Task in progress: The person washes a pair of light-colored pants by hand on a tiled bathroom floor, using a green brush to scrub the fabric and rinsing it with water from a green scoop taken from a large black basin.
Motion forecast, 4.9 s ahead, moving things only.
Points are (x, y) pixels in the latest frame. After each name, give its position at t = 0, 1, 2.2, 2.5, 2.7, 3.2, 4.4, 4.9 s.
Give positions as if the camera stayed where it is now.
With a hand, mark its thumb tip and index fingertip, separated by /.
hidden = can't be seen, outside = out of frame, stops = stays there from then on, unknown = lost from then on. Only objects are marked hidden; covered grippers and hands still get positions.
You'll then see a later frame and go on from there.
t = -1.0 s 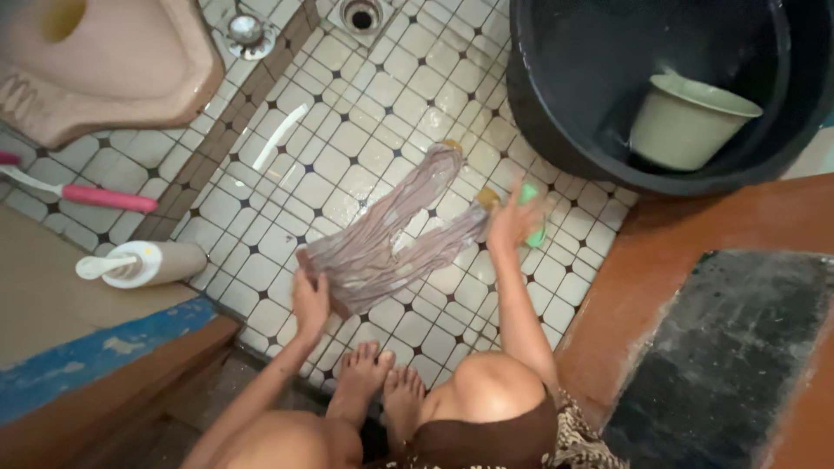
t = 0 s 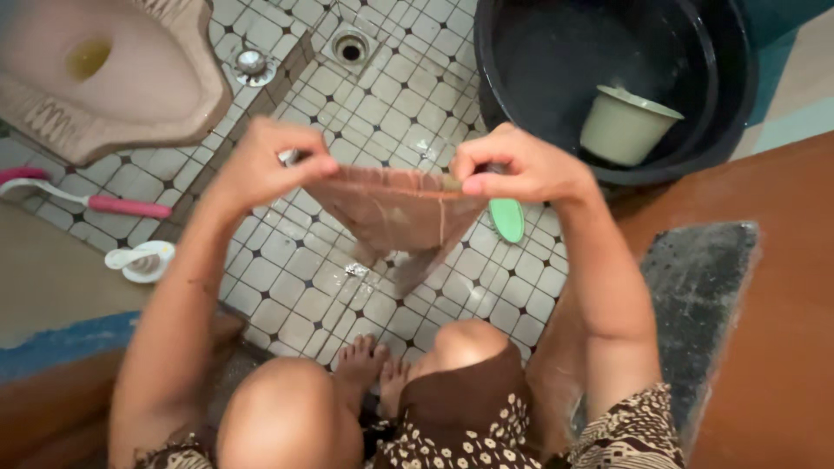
light mauve spotted pants: (397, 219) (408, 183) (382, 244) (390, 226) (381, 236) (384, 240) (384, 234) (384, 247)
green scrub brush: (507, 216) (507, 216) (439, 176) (368, 233) (457, 162) (485, 167) (342, 245) (341, 231)
left hand: (334, 166)/(318, 166) (369, 246)/(356, 219) (359, 296)/(362, 289) (361, 293)/(364, 285) (355, 291)/(360, 282) (351, 289)/(354, 282) (336, 303)/(339, 294) (333, 302)/(335, 292)
right hand: (462, 188)/(474, 183) (425, 238)/(429, 233) (421, 205)/(412, 184) (378, 251)/(362, 237) (440, 189)/(438, 173) (462, 190)/(463, 167) (353, 250)/(341, 237) (341, 239)/(323, 226)

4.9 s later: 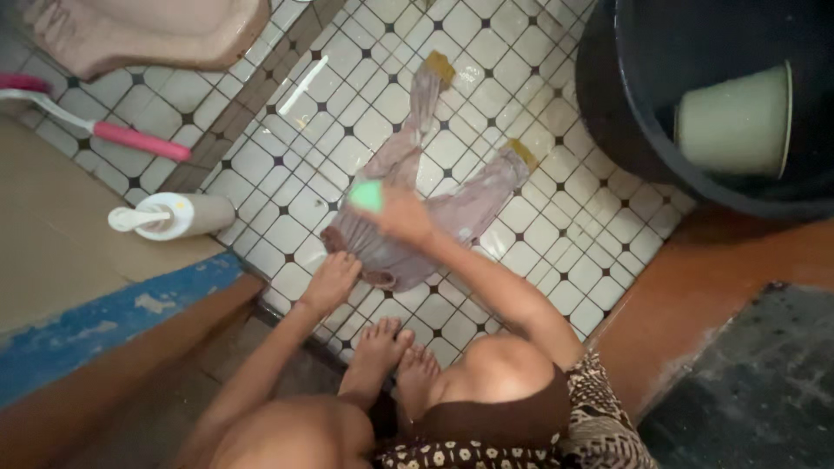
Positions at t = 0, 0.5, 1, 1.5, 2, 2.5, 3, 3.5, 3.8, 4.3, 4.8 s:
light mauve spotted pants: (414, 221) (399, 217) (400, 214) (406, 214) (401, 217) (406, 215) (402, 206) (402, 207) (419, 205) (416, 201) (398, 202)
green scrub brush: (371, 198) (432, 172) (486, 149) (496, 129) (404, 166) (427, 144) (442, 123) (452, 116) (359, 205) (357, 199) (512, 138)
left hand: (351, 272)/(355, 262) (349, 253)/(347, 249) (347, 257)/(344, 223) (348, 259)/(361, 225) (346, 263)/(354, 230) (346, 262)/(354, 228) (346, 260)/(354, 227) (345, 264)/(353, 229) (347, 263)/(355, 229) (345, 261)/(353, 226) (331, 250)/(348, 221)
right hand: (372, 209)/(354, 192) (477, 101)/(486, 79) (459, 80)/(458, 79) (472, 135)/(502, 107) (396, 181)/(404, 151) (415, 163)/(412, 142) (417, 151)/(420, 135) (431, 144)/(429, 125) (366, 209)/(363, 188) (364, 197)/(371, 178) (496, 148)/(519, 117)

